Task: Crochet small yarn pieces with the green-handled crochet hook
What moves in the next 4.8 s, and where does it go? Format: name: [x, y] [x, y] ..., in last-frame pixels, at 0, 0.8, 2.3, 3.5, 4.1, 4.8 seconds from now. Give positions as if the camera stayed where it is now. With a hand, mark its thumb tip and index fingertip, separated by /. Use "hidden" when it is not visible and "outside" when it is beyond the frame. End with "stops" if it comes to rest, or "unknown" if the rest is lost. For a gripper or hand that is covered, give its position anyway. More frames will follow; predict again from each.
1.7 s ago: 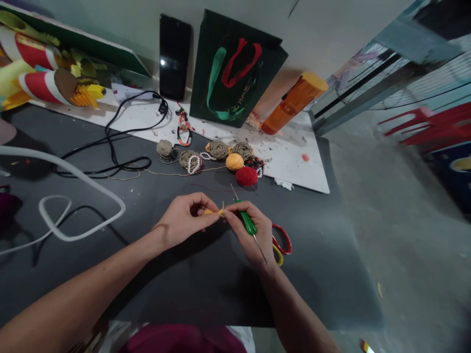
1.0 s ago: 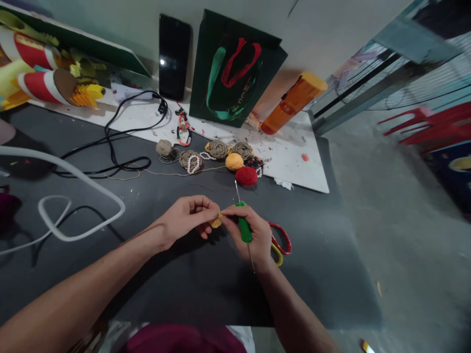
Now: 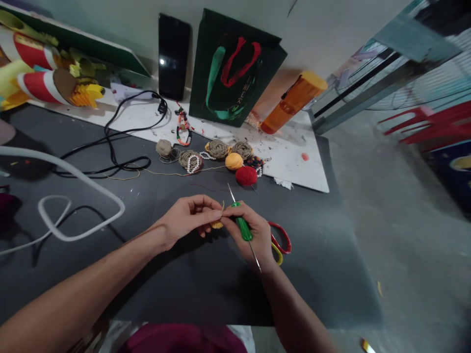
green-handled crochet hook: [244, 227] [249, 224] [266, 246] [260, 247] stops
small yellow crocheted piece: [217, 222] [221, 221] [215, 213] stops
left hand: [229, 214]/[220, 214] [231, 214]/[221, 214] [223, 202]/[211, 212] [222, 198]/[210, 210] [221, 199]/[209, 212] [223, 199]/[215, 208]
right hand: [220, 216]/[219, 219] [224, 214]/[226, 217] [253, 233]/[243, 224] [238, 228]/[235, 228] [238, 228]/[234, 228] [235, 226]/[233, 223]

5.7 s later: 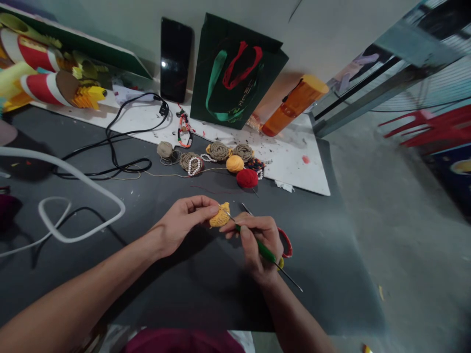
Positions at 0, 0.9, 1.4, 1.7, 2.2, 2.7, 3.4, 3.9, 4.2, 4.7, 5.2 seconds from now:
green-handled crochet hook: [262, 248] [262, 250] [266, 251] [272, 249] [272, 240] [268, 228] [270, 227] [264, 234] [251, 235] stops
small yellow crocheted piece: [219, 215] [209, 220] [210, 220] [213, 218] [216, 220] stops
left hand: [227, 208]/[218, 212] [215, 211]/[217, 217] [220, 210]/[216, 218] [224, 215]/[216, 219] [227, 216]/[217, 223] [228, 217]/[217, 222] [228, 213]/[217, 220] [228, 214]/[215, 219] [230, 217]/[215, 219] stops
right hand: [242, 229]/[241, 229] [240, 237]/[236, 237] [242, 235]/[240, 237] [248, 234]/[245, 237] [256, 225]/[251, 231] [256, 214]/[254, 225] [256, 211]/[253, 221] [247, 215]/[240, 217] [228, 219]/[229, 219] [228, 218]/[223, 220] [227, 219]/[225, 218]

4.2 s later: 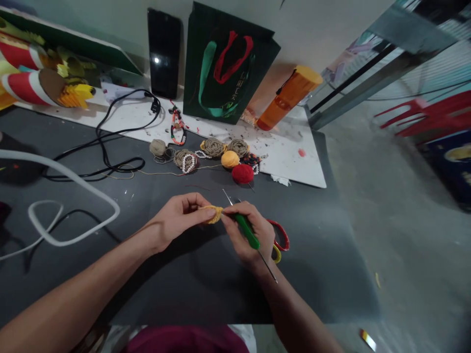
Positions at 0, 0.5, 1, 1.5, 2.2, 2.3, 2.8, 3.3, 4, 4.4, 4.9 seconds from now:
green-handled crochet hook: [247, 230] [244, 231] [244, 232] [246, 231] [245, 232] [248, 231] [252, 227] [254, 225] [252, 227] [258, 232] [251, 242]
left hand: [224, 214]/[210, 216] [227, 217]/[212, 216] [225, 215]/[212, 217] [223, 210]/[211, 217] [225, 213]/[215, 220] [225, 213]/[215, 219] [227, 217]/[220, 202] [224, 205]/[210, 209] [221, 205]/[214, 201] [220, 206]/[213, 204] [213, 200]/[208, 197]
right hand: [223, 216]/[224, 215] [224, 215]/[219, 216] [223, 215]/[220, 215] [225, 213]/[223, 214] [224, 214]/[223, 218] [228, 212]/[226, 217] [224, 209]/[224, 216] [231, 206]/[228, 213] [228, 210]/[227, 217] [239, 210]/[229, 211] [226, 222]/[226, 224]

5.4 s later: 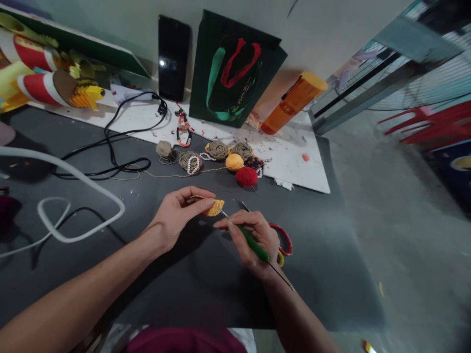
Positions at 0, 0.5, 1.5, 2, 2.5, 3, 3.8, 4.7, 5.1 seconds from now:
green-handled crochet hook: [254, 245] [253, 244] [255, 244] [257, 240] [258, 245] [262, 245] [265, 235] [263, 228] [268, 239]
small yellow crocheted piece: [214, 208] [215, 210] [220, 213] [217, 212] [211, 217] [208, 217] [213, 213] [210, 209] [211, 208]
left hand: [220, 202]/[213, 197] [221, 201]/[214, 198] [225, 207]/[214, 205] [223, 204]/[214, 204] [222, 209]/[212, 207] [215, 209]/[216, 198] [222, 215]/[223, 196] stops
right hand: [227, 223]/[226, 225] [228, 225]/[227, 226] [231, 222]/[234, 224] [235, 222]/[237, 224] [233, 229]/[236, 232] [236, 230]/[240, 234] [243, 224]/[246, 228] [246, 214]/[244, 220] [244, 214]/[243, 218]

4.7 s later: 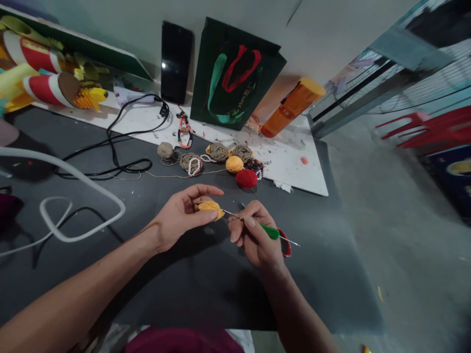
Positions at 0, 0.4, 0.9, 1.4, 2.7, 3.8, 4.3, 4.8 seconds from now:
green-handled crochet hook: [263, 228] [268, 239] [256, 232] [257, 231] [252, 236] [257, 233] [252, 233] [252, 233]
small yellow crocheted piece: [211, 210] [212, 209] [219, 217] [222, 219] [219, 218] stops
left hand: [223, 215]/[221, 195] [223, 214]/[221, 196] [232, 218]/[225, 210] [229, 214]/[223, 211] [226, 217]/[224, 210] [225, 214]/[223, 209] [227, 214]/[222, 207] [225, 211]/[221, 205]
right hand: [246, 215]/[244, 221] [244, 215]/[244, 219] [231, 216]/[231, 222] [233, 214]/[231, 218] [227, 219]/[229, 220] [231, 215]/[233, 219] [226, 217]/[228, 220] [225, 217]/[228, 222]

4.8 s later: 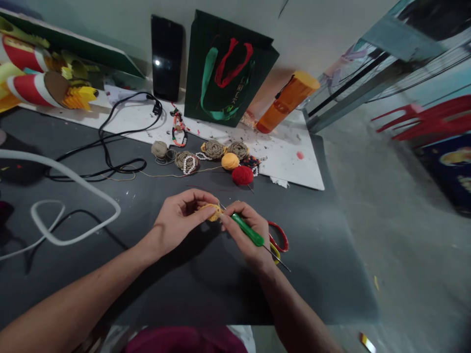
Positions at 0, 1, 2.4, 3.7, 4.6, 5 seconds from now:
green-handled crochet hook: [248, 229] [257, 227] [257, 228] [256, 224] stops
small yellow crocheted piece: [213, 213] [217, 216] stops
left hand: [220, 209]/[216, 203] [222, 213]/[220, 212] [226, 219]/[215, 209] [228, 230]/[220, 218] [226, 214]/[217, 209] [222, 210]/[222, 211]
right hand: [221, 215]/[224, 220] [231, 209]/[232, 215] [230, 213]/[237, 213] stops

